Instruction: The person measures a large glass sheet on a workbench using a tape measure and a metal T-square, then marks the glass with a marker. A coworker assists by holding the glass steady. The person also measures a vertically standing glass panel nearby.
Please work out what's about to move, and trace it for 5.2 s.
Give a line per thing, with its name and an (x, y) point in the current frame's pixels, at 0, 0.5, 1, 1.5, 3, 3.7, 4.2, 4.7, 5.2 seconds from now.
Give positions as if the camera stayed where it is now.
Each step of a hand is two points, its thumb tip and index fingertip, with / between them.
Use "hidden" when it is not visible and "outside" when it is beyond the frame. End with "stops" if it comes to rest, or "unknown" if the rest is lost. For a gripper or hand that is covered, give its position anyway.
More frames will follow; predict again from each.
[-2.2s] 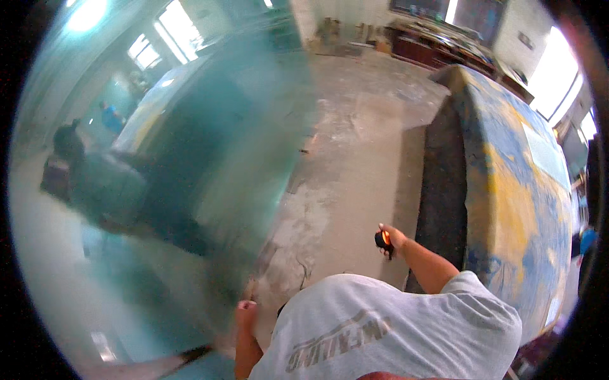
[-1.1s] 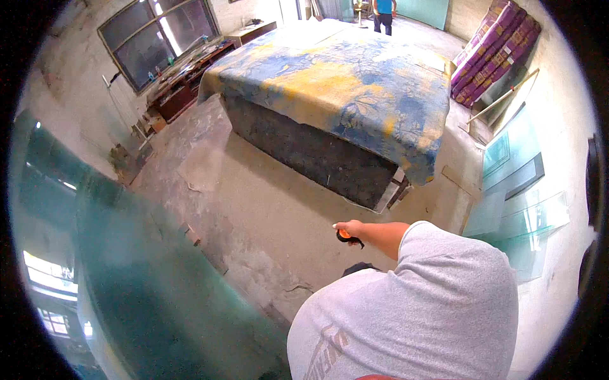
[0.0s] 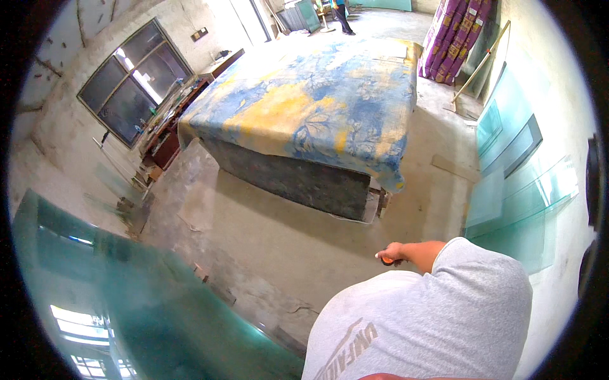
black and orange tape measure: (388, 260) (397, 259) (388, 261) (394, 260) (389, 263) (389, 263) (383, 259) (335, 301) outside
large clear glass sheet: (176, 318) (176, 318) (176, 318) (176, 318) (176, 318) (176, 318) (185, 345) (188, 362) (190, 356)
right hand: (377, 256)/(390, 259) (384, 257)/(398, 258) (375, 259)/(389, 260) (381, 259)/(395, 259) (377, 262)/(390, 260) (375, 263)/(384, 264) (370, 261)/(375, 261) (327, 303)/(326, 302) outside

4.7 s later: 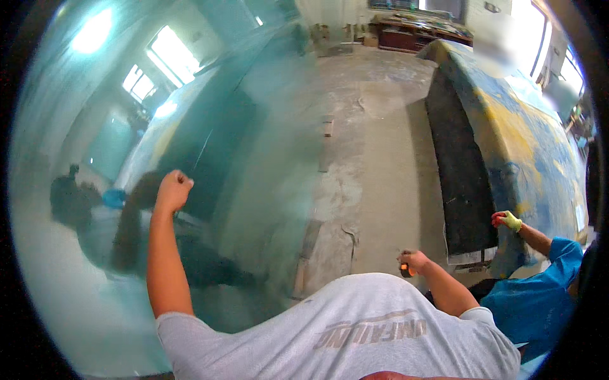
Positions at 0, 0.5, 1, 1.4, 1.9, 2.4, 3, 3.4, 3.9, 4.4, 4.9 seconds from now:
black and orange tape measure: (406, 270) (316, 247) hidden hidden hidden hidden hidden (450, 277) (530, 287) (546, 286) (559, 276)
large clear glass sheet: (255, 157) (250, 161) (263, 149) (287, 148) (314, 149) (346, 171) (363, 170) (418, 180) (480, 200) (497, 207) (516, 204)
left hand: (190, 180)/(184, 183) (199, 180)/(194, 182) (214, 180)/(209, 182) (248, 187)/(245, 188) (279, 228)/(283, 236) (313, 241)/(321, 246) (327, 246)/(330, 252) (353, 250)/(358, 254) (410, 269)/(416, 274) (444, 282)/(450, 288) (489, 285)/(494, 289)
right hand: (402, 263)/(401, 262) (301, 240)/(304, 234) (246, 241)/(261, 223) (250, 234)/(272, 221) (268, 233)/(289, 231) (320, 244)/(332, 245) (358, 253)/(366, 254) (447, 259)/(450, 259) (534, 268)/(530, 271) (547, 276)/(544, 278) (560, 266)/(558, 268)

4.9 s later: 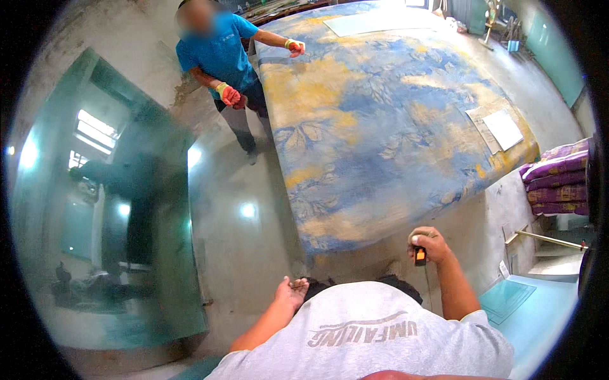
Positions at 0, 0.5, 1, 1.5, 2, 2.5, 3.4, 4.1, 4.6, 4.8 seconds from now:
black and orange tape measure: (420, 255) (456, 246) (446, 252) (442, 251) (472, 229) (491, 209) (461, 240) (462, 260) (510, 226) (532, 210)
large clear glass sheet: (309, 171) (347, 159) (300, 179) (311, 177) (367, 165) (396, 156) (360, 162) (396, 153) (439, 131) (466, 122)
left hand: (285, 277)/(291, 281) (327, 283)/(335, 285) (250, 312)/(269, 309) (240, 305)/(248, 304) (268, 299)/(279, 298) (300, 290)/(311, 288) (316, 274)/(323, 273) (377, 253)/(378, 261) (448, 201)/(442, 201) (483, 175)/(480, 178)
right hand: (415, 239)/(413, 242) (454, 228)/(450, 235) (449, 227)/(446, 238) (447, 226)/(444, 238) (476, 207)/(473, 217) (493, 190)/(490, 198) (464, 216)/(457, 226) (458, 243)/(455, 249) (508, 213)/(499, 215) (531, 199)/(524, 200)

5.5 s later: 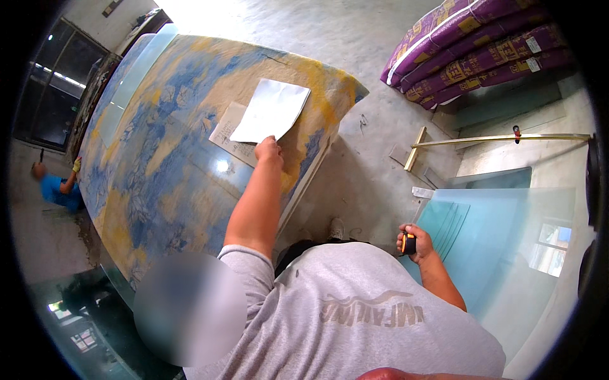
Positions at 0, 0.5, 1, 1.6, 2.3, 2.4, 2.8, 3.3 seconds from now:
black and orange tape measure: (408, 243) (409, 232) (417, 198) (415, 159) (381, 132) (378, 129) (356, 107) (328, 82)
brown cardboard piece with notes: (232, 132) (248, 147) (240, 141) stops
left hand: (271, 137)/(270, 139) (235, 114)/(220, 110) (304, 154)/(288, 140) (303, 158)/(285, 141) (304, 156)/(289, 143) (305, 158)/(289, 146) stops
right hand: (408, 226)/(402, 227) (406, 216)/(402, 217) (409, 185)/(404, 188) (409, 151)/(406, 157) (372, 127)/(372, 133) (367, 123)/(367, 131) (364, 127)/(363, 132) (331, 89)/(321, 72)

